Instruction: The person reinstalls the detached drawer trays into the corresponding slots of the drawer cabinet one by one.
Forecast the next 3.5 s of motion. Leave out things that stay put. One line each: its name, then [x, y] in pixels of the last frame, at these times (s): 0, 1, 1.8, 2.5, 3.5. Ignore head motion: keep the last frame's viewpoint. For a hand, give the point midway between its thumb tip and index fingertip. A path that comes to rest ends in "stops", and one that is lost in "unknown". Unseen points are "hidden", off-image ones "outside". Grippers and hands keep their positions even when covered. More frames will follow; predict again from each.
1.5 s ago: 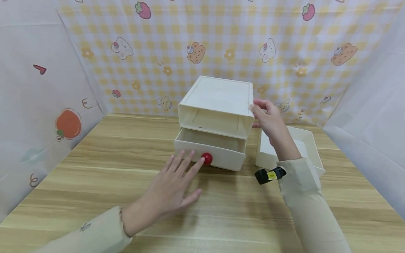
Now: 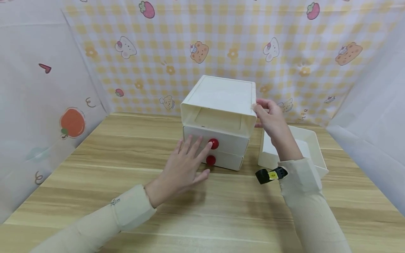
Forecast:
left hand: [208, 157] [187, 90] [189, 94] [185, 94] [192, 95]

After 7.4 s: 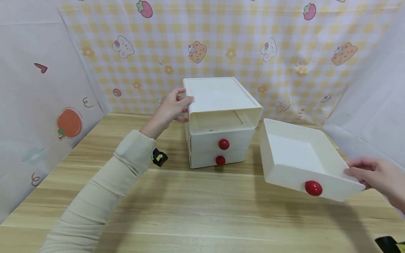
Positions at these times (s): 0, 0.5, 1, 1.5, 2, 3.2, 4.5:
cream plastic drawer cabinet: [221, 118] [221, 118] [219, 118] [216, 114] [215, 108] [217, 108] [219, 116]
cream drawer with red knob: [306, 161] [306, 164] [306, 166] [275, 166] [257, 163] [237, 146] [230, 130]

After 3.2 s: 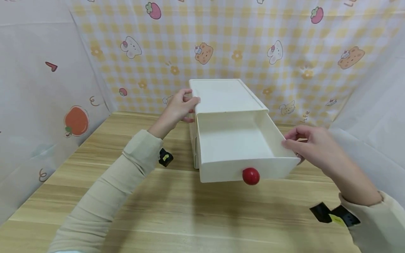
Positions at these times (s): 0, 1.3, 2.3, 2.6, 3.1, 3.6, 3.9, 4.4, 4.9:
cream plastic drawer cabinet: [223, 110] [225, 117] stops
cream drawer with red knob: [243, 147] [236, 131] [237, 131] [237, 131] [235, 129] [233, 126] [232, 123] stops
right hand: [282, 141] [264, 118] [246, 163] [244, 162] [242, 156] [240, 148] [238, 145] unknown

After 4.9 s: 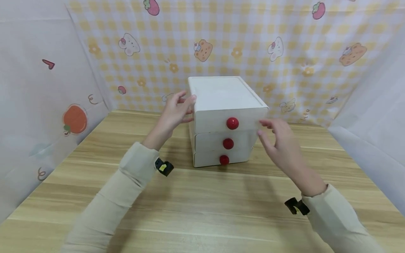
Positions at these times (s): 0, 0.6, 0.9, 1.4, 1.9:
left hand: [188, 93] [196, 126] [193, 126] [191, 123] unknown

